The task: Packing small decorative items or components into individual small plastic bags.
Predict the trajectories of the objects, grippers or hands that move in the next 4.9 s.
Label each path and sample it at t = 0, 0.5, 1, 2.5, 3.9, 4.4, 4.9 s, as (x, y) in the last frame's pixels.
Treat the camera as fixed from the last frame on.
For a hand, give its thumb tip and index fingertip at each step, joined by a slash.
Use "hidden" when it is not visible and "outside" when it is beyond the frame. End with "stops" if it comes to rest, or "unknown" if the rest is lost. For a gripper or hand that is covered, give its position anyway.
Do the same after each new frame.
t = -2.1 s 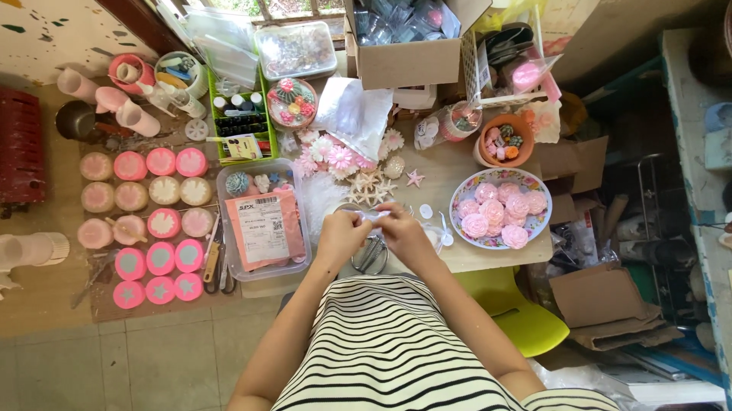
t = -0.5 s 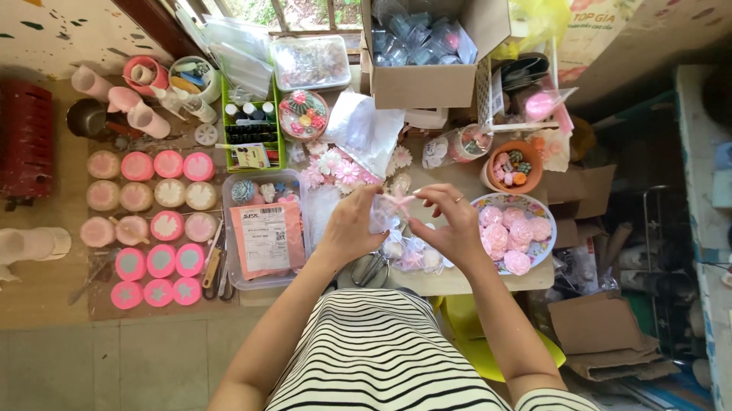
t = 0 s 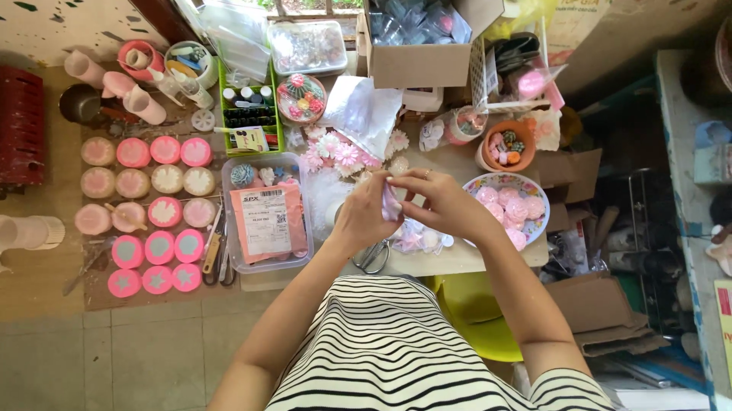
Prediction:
small sheer white drawstring bag: (391, 203) (381, 184) (394, 191) (386, 207) (388, 207) (387, 206) (382, 204)
small pink starfish ornament: (391, 201) (383, 178) (395, 189) hidden (387, 212) (387, 211) hidden
left hand: (401, 213)/(389, 177) (368, 177)/(372, 167) (375, 178)/(376, 170) (376, 169)/(370, 172) (381, 190)/(389, 175) (384, 187)/(387, 177) (381, 177)/(381, 177)
right hand: (401, 211)/(390, 183) (403, 185)/(395, 158) (423, 198)/(421, 180) (435, 218)/(430, 224) (398, 185)/(394, 178) (396, 170)/(408, 169) (388, 193)/(389, 185)

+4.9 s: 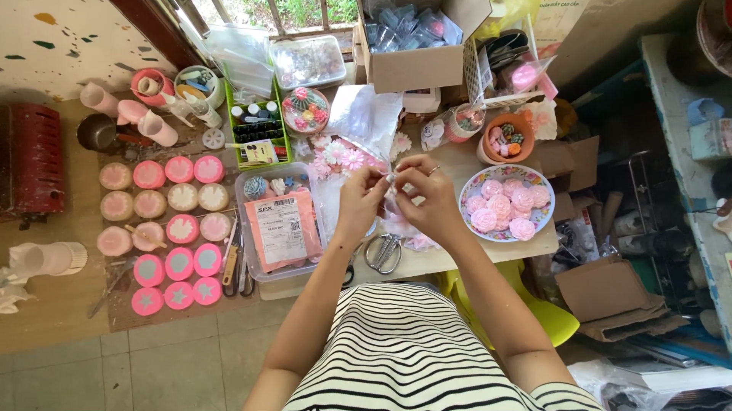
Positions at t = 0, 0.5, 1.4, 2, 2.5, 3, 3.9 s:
small pink starfish ornament: hidden hidden (389, 216) (383, 209) (383, 208) (390, 209) (388, 201)
left hand: (387, 178)/(387, 178) (389, 182)/(388, 186) (381, 181)/(381, 173) (371, 187)/(371, 183) (358, 180)/(356, 177) (367, 177)/(369, 179) (351, 180)/(358, 183)
right hand: (398, 189)/(398, 180) (401, 185)/(397, 176) (401, 188)/(398, 179) (409, 187)/(414, 179) (420, 178)/(419, 176) (418, 178)/(414, 174) (434, 174)/(434, 175)

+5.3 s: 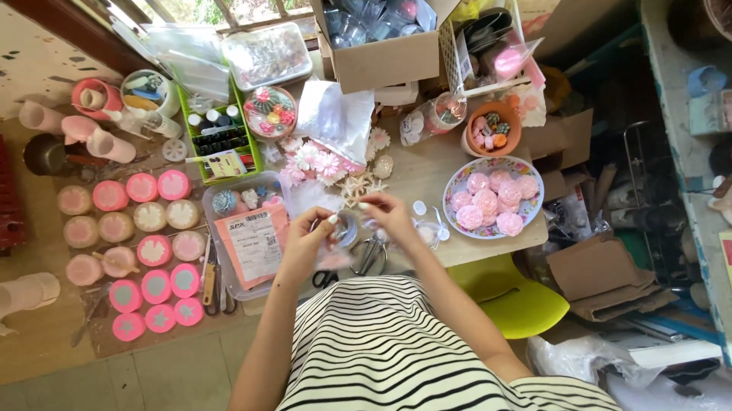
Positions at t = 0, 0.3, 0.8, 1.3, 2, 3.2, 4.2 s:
small sheer white drawstring bag: (333, 253) (329, 251) (348, 250) (379, 274) stops
small pink starfish ornament: (333, 259) (329, 255) (348, 254) hidden hidden hidden hidden
small round white tag: hidden hidden (399, 191) (403, 211) (407, 221) (425, 218) (417, 220)
left hand: (333, 220)/(335, 222) (328, 211)/(331, 212) (341, 199)/(348, 201) (390, 220)/(394, 222) (398, 225)/(396, 230) (393, 220)/(396, 226) (405, 227)/(405, 227)
right hand: (370, 210)/(364, 201) (416, 213)/(418, 199) (410, 190)/(406, 183) (416, 213)/(416, 204) (414, 231)/(410, 226) (433, 219)/(433, 206) (427, 226)/(425, 209)

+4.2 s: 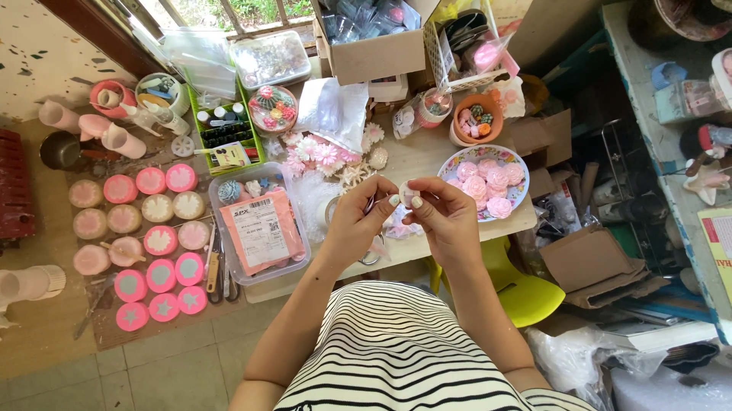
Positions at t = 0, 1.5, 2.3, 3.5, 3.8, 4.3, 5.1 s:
small sheer white drawstring bag: (375, 243) (383, 254) (392, 223) (390, 220) (391, 217) (395, 212) (394, 210)
small pink starfish ornament: hidden (384, 259) (393, 229) hidden hidden (398, 220) (394, 212)
left hand: (397, 199)/(397, 200) (390, 208)/(397, 205) (382, 215)/(382, 202) (385, 202)/(381, 204) (386, 204)/(382, 204) (391, 198)/(388, 194) (380, 190)/(384, 169)
right hand: (417, 200)/(415, 185) (408, 197)/(409, 197) (407, 203)/(410, 198) (446, 194)/(443, 195) (438, 193)/(437, 189) (411, 207)/(412, 203) (411, 188)/(410, 183)

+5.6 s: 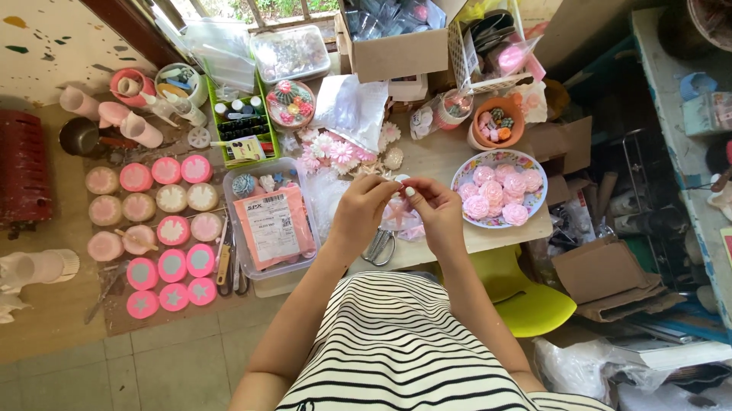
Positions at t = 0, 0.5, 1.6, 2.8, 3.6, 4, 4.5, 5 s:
small sheer white drawstring bag: (398, 211) (399, 213) (401, 214) (386, 208) (396, 227) (395, 226) (399, 224) (390, 224)
small pink starfish ornament: (398, 212) (400, 213) (403, 217) (384, 210) (396, 230) (396, 229) (399, 227) (393, 225)
small round white tag: (401, 180) (406, 179) (400, 185) (395, 183) (393, 198) (390, 197) (395, 196) (388, 195)
left hand: (390, 195)/(397, 185) (392, 195)/(400, 172) (390, 194)/(391, 189) (371, 187)/(384, 178) (392, 208)/(388, 202) (385, 200)/(390, 186) (392, 203)/(389, 199) (387, 204)/(385, 202)
right hand: (410, 190)/(407, 181) (405, 190)/(402, 185) (417, 182)/(414, 181) (417, 194)/(411, 183) (402, 202)/(397, 198) (402, 206)/(398, 203) (404, 194)/(405, 192) (396, 211)/(389, 200)

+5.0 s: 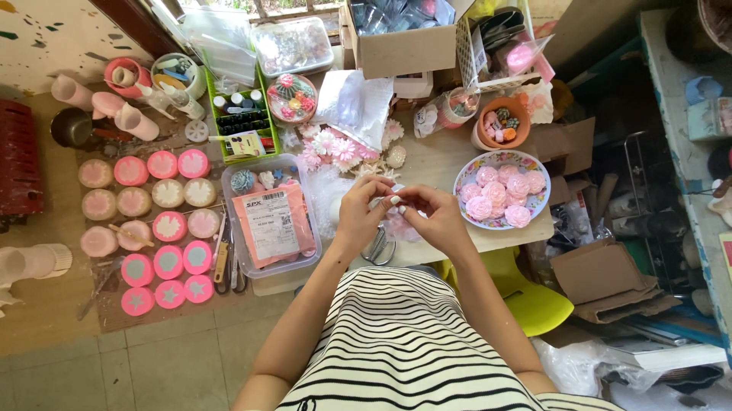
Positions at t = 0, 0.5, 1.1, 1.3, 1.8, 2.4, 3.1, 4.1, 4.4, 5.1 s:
small sheer white drawstring bag: (398, 219) (395, 214) (393, 215) (394, 215) (396, 209) (382, 203) (387, 200) (385, 217) (385, 222) (385, 225)
small pink starfish ornament: (400, 219) (395, 216) (393, 220) (394, 219) (396, 207) (381, 207) hidden hidden hidden hidden
left hand: (396, 199)/(393, 197) (389, 188)/(391, 191) (385, 186)/(387, 187) (385, 190)/(386, 191) (361, 183)/(368, 187) (346, 179)/(352, 182) (349, 172)/(353, 176) (383, 195)/(384, 200) (387, 196)/(386, 206) (378, 185)/(378, 202)
right hand: (404, 206)/(398, 194) (400, 196)/(400, 190) (400, 203)/(401, 191) (401, 197)/(402, 190) (426, 187)/(428, 185) (422, 191)/(430, 188) (400, 197)/(404, 193) (391, 216)/(390, 216) (393, 215)/(395, 215) (399, 219)/(398, 224)

